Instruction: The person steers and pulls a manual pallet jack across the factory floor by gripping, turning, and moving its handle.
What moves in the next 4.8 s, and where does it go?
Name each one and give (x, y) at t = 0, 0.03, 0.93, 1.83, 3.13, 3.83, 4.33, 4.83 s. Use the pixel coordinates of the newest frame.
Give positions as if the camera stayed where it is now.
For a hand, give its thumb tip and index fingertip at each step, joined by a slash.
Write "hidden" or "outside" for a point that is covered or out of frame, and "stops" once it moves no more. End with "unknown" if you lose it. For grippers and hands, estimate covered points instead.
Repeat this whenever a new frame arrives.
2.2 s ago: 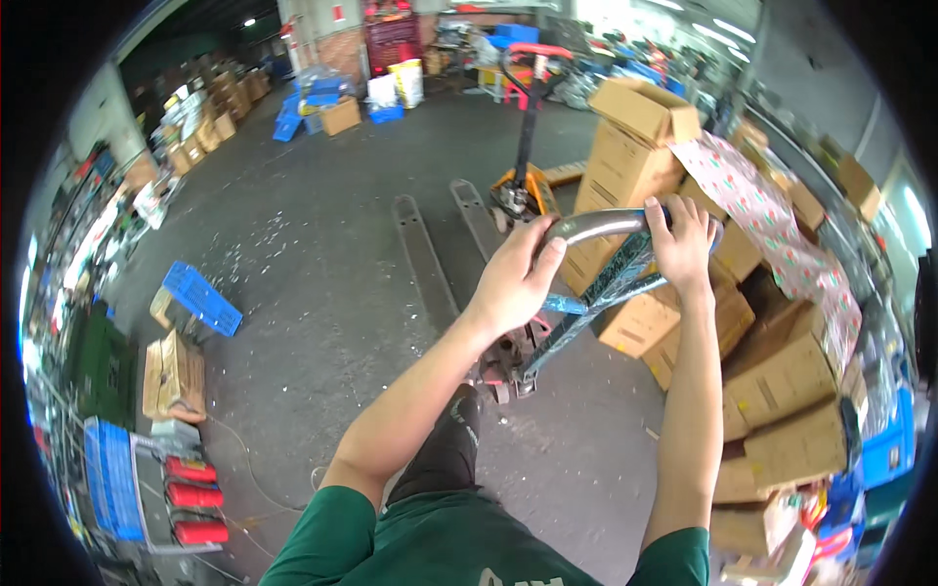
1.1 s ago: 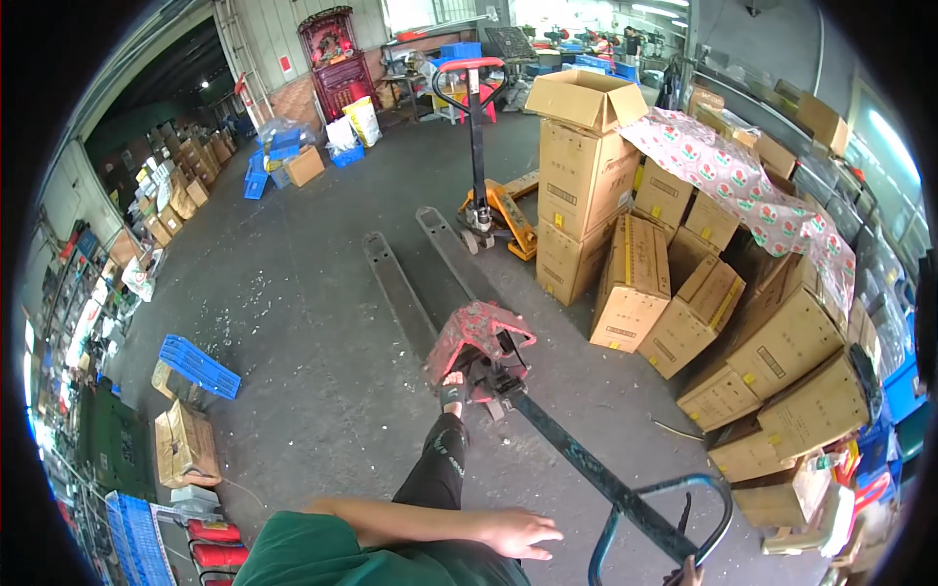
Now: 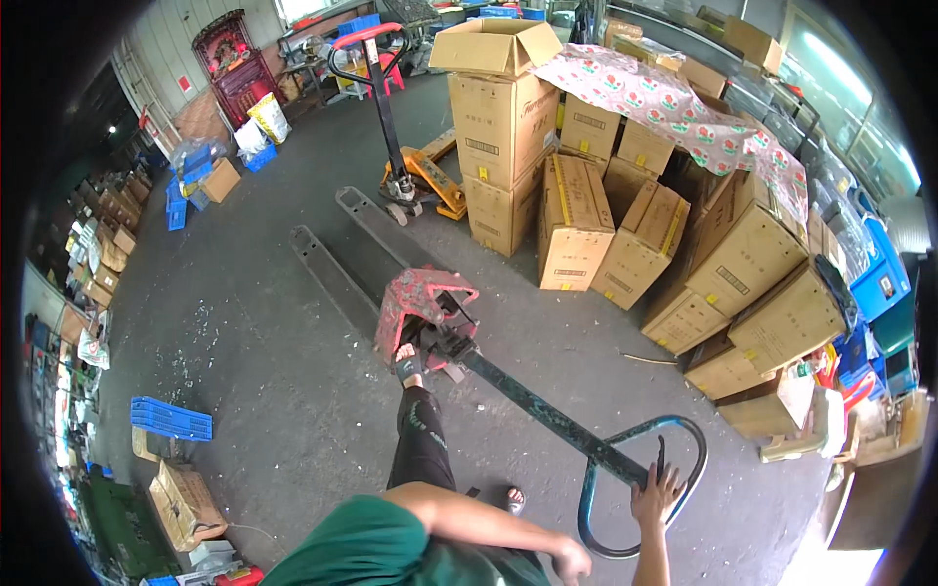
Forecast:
red pallet jack with worn blue handle: (435, 325) (436, 326) (412, 321) (428, 318) (423, 320) (412, 319) (346, 310) (333, 306)
left hand: (579, 581)/(589, 568) (568, 582)/(573, 572) (493, 379)/(521, 293) (553, 497)/(557, 482) (555, 556)/(573, 532) unknown
right hand: (652, 470)/(671, 450) (645, 471)/(664, 452) (684, 486)/(691, 459) (621, 486)/(633, 482) (637, 472)/(641, 447) (647, 475)/(660, 469) (542, 286)/(548, 272) (526, 245)/(527, 234)

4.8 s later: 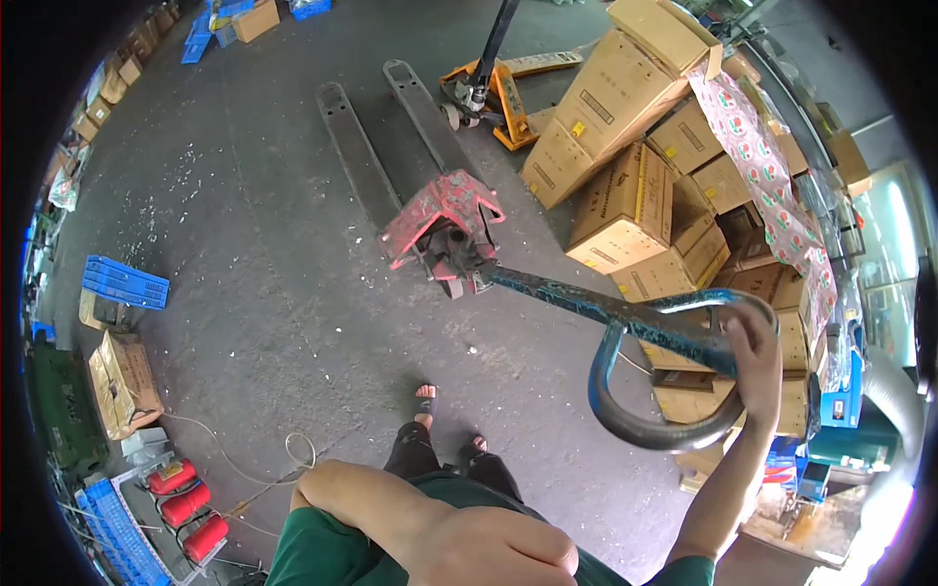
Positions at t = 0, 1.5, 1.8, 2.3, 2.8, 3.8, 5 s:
red pallet jack with worn blue handle: (454, 242) (506, 299) (514, 297) (490, 257) (487, 250) (484, 265) (495, 267)
left hand: outside (596, 504)/(589, 493) (569, 500)/(564, 495) (548, 472)/(544, 464) (561, 501)/(545, 485) (551, 494)/(524, 498) (548, 472)/(528, 468)
right hand: (732, 326)/(728, 308) (620, 467)/(633, 458) (636, 484)/(628, 471) (607, 461)/(606, 446) (598, 453)/(600, 439) (611, 473)/(615, 461) (613, 454)/(626, 452)

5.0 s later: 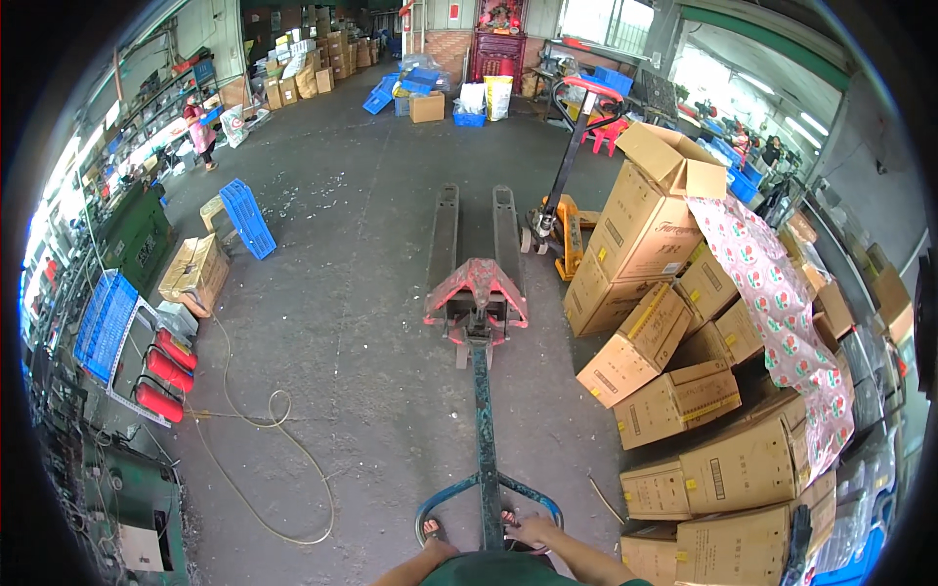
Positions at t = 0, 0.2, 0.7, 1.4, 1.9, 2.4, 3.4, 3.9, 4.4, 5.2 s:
red pallet jack with worn blue handle: (476, 314) (480, 312) (475, 312) (482, 314) (489, 302) (483, 313) (485, 307) (497, 312) (481, 311) (486, 320)
left hand: (452, 537)/(436, 523) (454, 534)/(434, 519) (454, 536)/(445, 521) (456, 372)/(458, 362) (455, 506)/(448, 504) (461, 533)/(457, 528) (455, 564)/(454, 558) (477, 325)/(465, 312) (440, 564)/(442, 557) (446, 236)/(445, 227)
right hand: (507, 520)/(528, 533) (509, 535)/(525, 535) (505, 526)/(518, 534) (551, 330)/(555, 337) (595, 487)/(571, 476) (609, 505)/(574, 483) (574, 542)/(561, 528) (637, 315)/(626, 314) (547, 544)/(547, 546) (624, 254)/(609, 255)

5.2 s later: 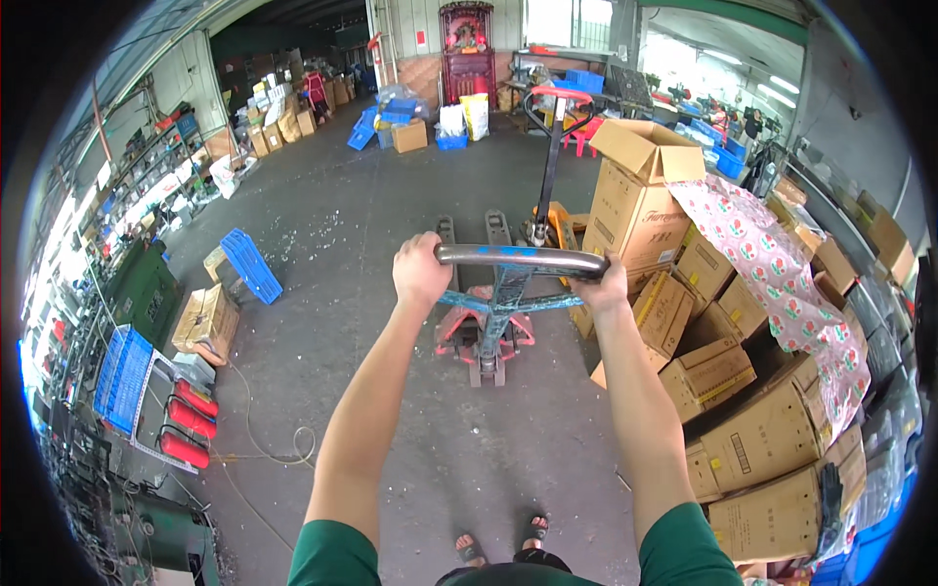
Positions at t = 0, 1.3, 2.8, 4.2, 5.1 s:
left hand: (439, 258)/(437, 251) (442, 297)/(435, 288) (445, 394)/(435, 385) (482, 517)/(485, 508) (478, 380)/(481, 356)
right hand: (607, 250)/(594, 253) (616, 277)/(605, 284) (562, 399)/(593, 393) (555, 511)/(558, 504) (543, 333)/(553, 346)

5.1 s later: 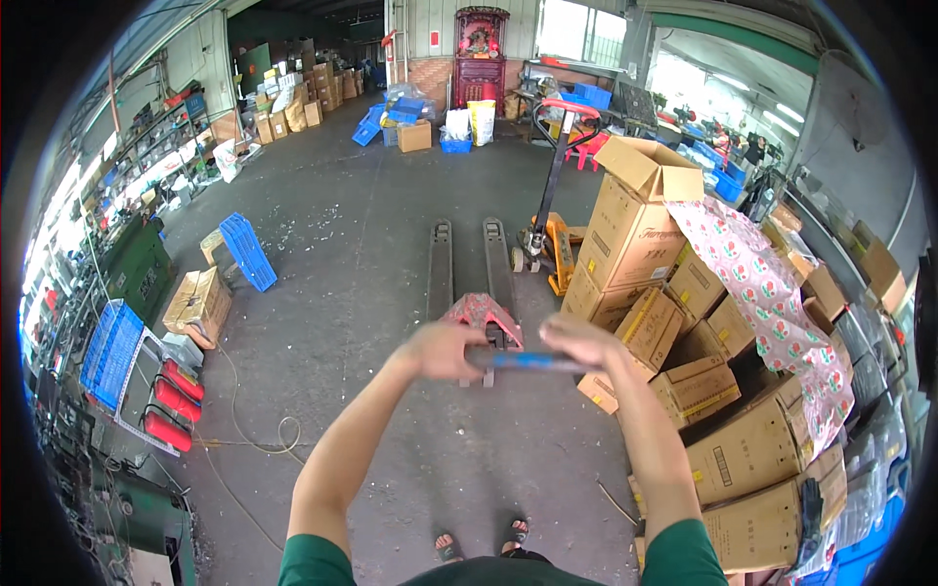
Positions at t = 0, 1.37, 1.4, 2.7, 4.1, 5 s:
red pallet jack with worn blue handle: (478, 337) (475, 335) (478, 335) (474, 334) (498, 335) (482, 329)
left hand: (474, 375)/(477, 353) (460, 439)/(469, 422) (461, 425)/(470, 407) (449, 259)/(449, 251) (502, 292)/(491, 281) (480, 567)/(465, 567)
right hand: (539, 333)/(546, 347) (533, 439)/(526, 401) (537, 424)/(528, 385) (520, 278)/(542, 261) (547, 311)/(551, 300) (508, 562)/(512, 561)

